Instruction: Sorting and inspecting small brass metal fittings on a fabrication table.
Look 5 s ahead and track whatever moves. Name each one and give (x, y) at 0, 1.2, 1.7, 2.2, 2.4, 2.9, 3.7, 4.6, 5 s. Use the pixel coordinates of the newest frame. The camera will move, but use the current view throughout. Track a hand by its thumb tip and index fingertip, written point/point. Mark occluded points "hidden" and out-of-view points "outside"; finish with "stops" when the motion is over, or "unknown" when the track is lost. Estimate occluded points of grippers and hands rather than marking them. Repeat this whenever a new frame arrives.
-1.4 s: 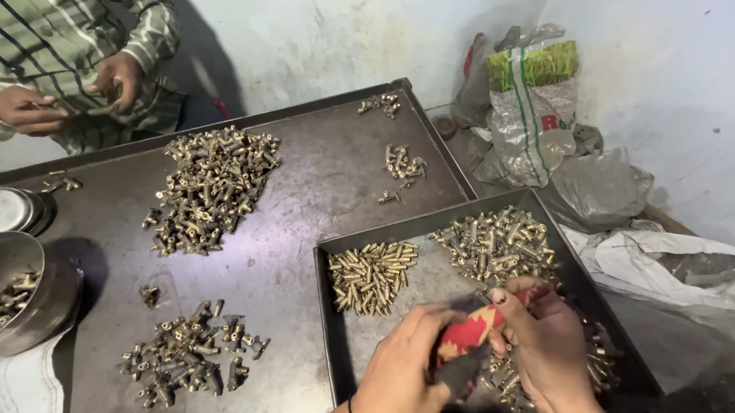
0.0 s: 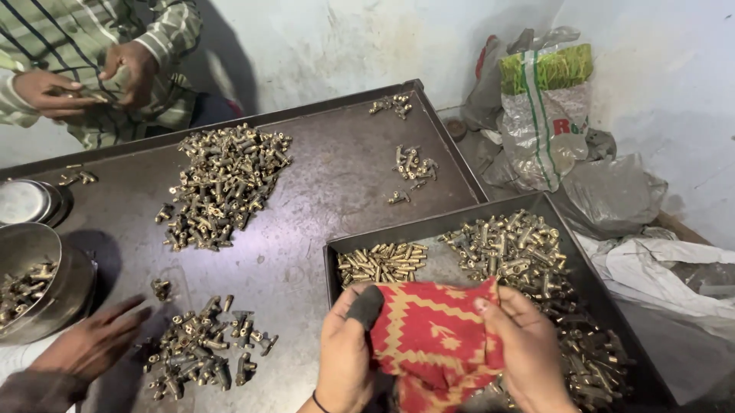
red and yellow patterned cloth: (434, 338) (405, 326) (409, 309) (439, 334) (456, 341) (454, 338) (433, 335) (418, 330) (424, 344)
small hand tool with olive handle: hidden (562, 293) (446, 339) (490, 326) (516, 314) (529, 303) (512, 280) (456, 349) (467, 351)
left hand: (371, 298)/(379, 296) (308, 280)/(322, 274) (387, 311)/(406, 303) (432, 355)/(414, 273) (440, 363)/(453, 322) (422, 345)/(426, 339) (420, 319)/(428, 314) (428, 345)/(434, 326) (430, 352)/(438, 333)
right hand: (487, 311)/(484, 301) (600, 273)/(570, 267) (420, 355)/(427, 305) (456, 329)/(452, 317) (481, 321)/(475, 307) (496, 307)/(487, 301) (512, 306)/(503, 287) (462, 340)/(465, 290) (453, 345)/(435, 321)

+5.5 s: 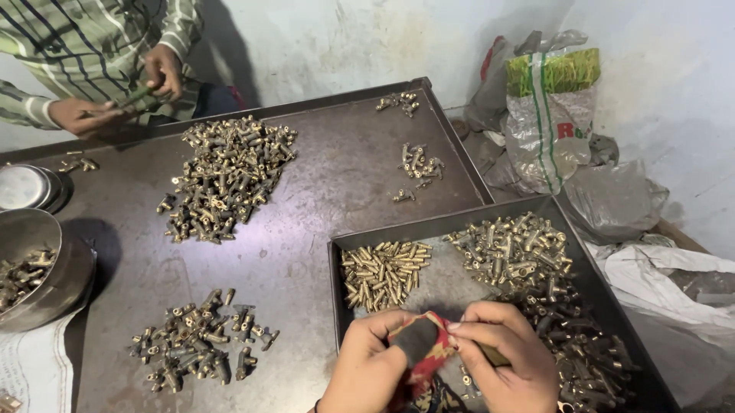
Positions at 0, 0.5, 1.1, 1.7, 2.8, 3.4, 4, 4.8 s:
red and yellow patterned cloth: (427, 350) (427, 352) (446, 369) (416, 360) (441, 366) (429, 356) (428, 363) (427, 357)
left hand: (431, 335)/(434, 345) (433, 328)/(437, 328) (427, 355)/(429, 337) (404, 319)/(418, 328) (438, 347)/(430, 333) (423, 334)/(424, 329) (429, 339)/(427, 334) (422, 336)/(423, 327)
right hand: (456, 338)/(457, 325) (452, 345)/(455, 338) (459, 343)/(444, 352) (439, 342)/(447, 321) (467, 331)/(448, 336) (450, 339)/(445, 325) (442, 354)/(439, 327) (444, 348)/(441, 331)

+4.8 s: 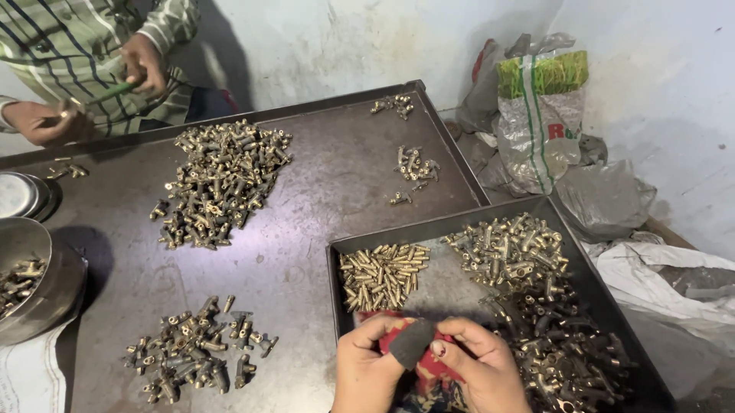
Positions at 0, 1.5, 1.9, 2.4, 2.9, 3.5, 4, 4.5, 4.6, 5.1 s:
red and yellow patterned cloth: (425, 358) (387, 331) (365, 325) (429, 347) (437, 329) (357, 341) (417, 346) (419, 348) (415, 354) (409, 319)
left hand: (420, 338)/(420, 328) (333, 273)/(347, 262) (289, 258)/(302, 251) (414, 317)/(424, 309) (413, 333)/(405, 308) (314, 281)/(330, 270) (394, 320)/(391, 299) (404, 324)/(402, 323) (401, 327)/(402, 325) (417, 330)/(412, 306)
right hand: (441, 349)/(438, 332) (452, 354)/(449, 331) (466, 382)/(459, 354) (438, 338)/(429, 325) (434, 325)/(442, 308) (434, 356)/(432, 313) (418, 331)/(413, 319) (413, 346)/(419, 332) (415, 356)/(427, 356) (414, 341)/(416, 328)

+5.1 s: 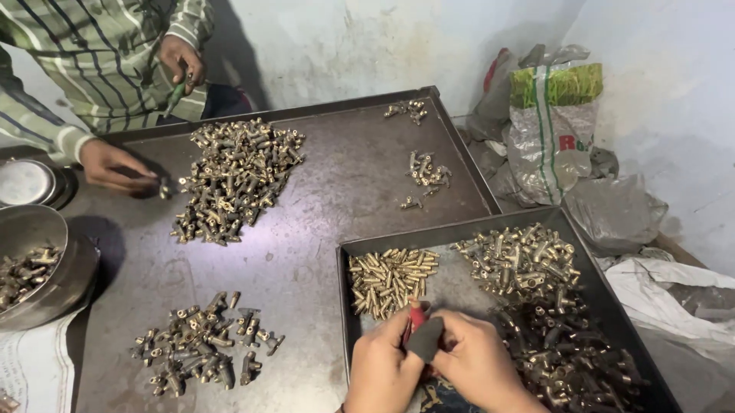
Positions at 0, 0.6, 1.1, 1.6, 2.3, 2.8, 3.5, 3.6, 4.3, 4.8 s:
red and yellow patterned cloth: (416, 324) (415, 334) (436, 353) (439, 360) (450, 370) (487, 407) (478, 389) (472, 374) (495, 349) (585, 386)
left hand: (425, 335)/(419, 311) (423, 324)/(419, 327) (445, 365)/(444, 359) (446, 375)/(445, 370) (448, 380)/(440, 378) (470, 376)/(464, 345) (448, 307)/(471, 317) (420, 272)/(452, 285) (434, 238)/(492, 284) (486, 262)/(558, 336)
right hand: (420, 346)/(422, 333) (423, 343)/(428, 320) (432, 324)/(432, 318) (431, 330)/(432, 323) (440, 342)/(444, 333) (468, 328)/(460, 323) (435, 370)/(445, 328) (417, 380)/(428, 340) (462, 374)/(458, 370) (566, 370)/(540, 332)

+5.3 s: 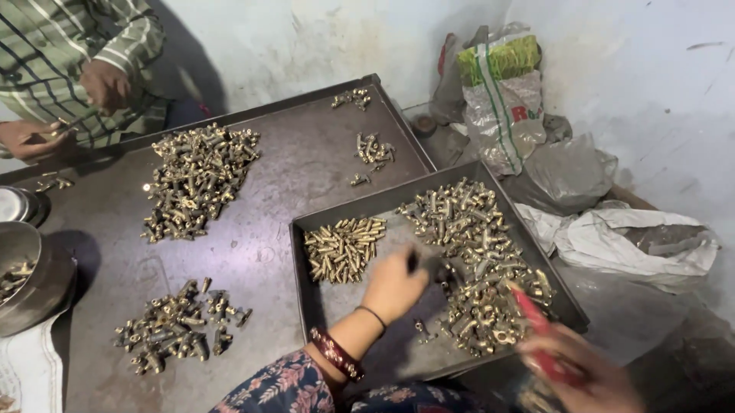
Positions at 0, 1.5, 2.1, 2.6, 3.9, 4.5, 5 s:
red and yellow patterned cloth: (547, 350) (428, 330) (412, 324) (375, 325) (389, 277) (383, 309) (376, 347)
small hand tool with olive handle: (526, 307) (414, 324) (410, 316) (370, 320) (374, 265) hidden hidden
dark brass T-fitting: hidden (371, 320) (400, 290) hidden hidden hidden hidden
shiny brass pin: hidden hidden hidden hidden (361, 293) (332, 300) (330, 304)
left hand: (424, 269)/(416, 259) (350, 316)/(359, 301) (395, 260)/(410, 239) (328, 297)/(339, 272) (321, 326)/(328, 306) (319, 313)/(329, 301) (325, 343)/(339, 328)
right hand: (533, 364)/(527, 345) (409, 342)/(400, 314) (402, 332)/(402, 308) (362, 331)/(358, 319) (373, 290)/(373, 286) (437, 335)/(424, 319) (365, 347)/(356, 326)

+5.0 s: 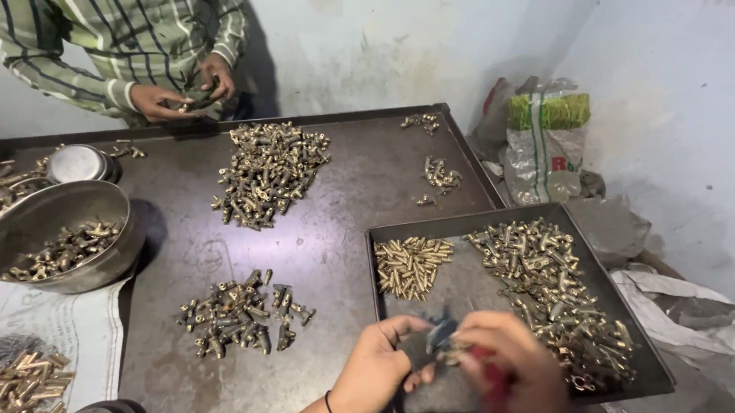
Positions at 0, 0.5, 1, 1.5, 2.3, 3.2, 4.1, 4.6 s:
red and yellow patterned cloth: (482, 365) (483, 352) (496, 331) (473, 365) (458, 355) (529, 396) (530, 408) outside
small hand tool with olive handle: hidden hidden (506, 311) (479, 346) (455, 355) (527, 394) (525, 400) (524, 403)
shiny brass pin: (424, 313) (420, 317) (415, 320) (429, 347) hidden hidden hidden hidden
left hand: (425, 352)/(439, 339) (436, 349)/(432, 349) (402, 314)/(408, 322) (400, 323)/(413, 319) (404, 360)/(414, 337) (422, 299)/(423, 297) (425, 311)/(434, 296) (511, 329)/(514, 326)
right hand: (467, 362)/(464, 340) (461, 352)/(460, 346) (481, 322)/(480, 315) (443, 362)/(437, 349) (436, 358)/(440, 346) (500, 399)/(505, 392) outside outside/(516, 397)

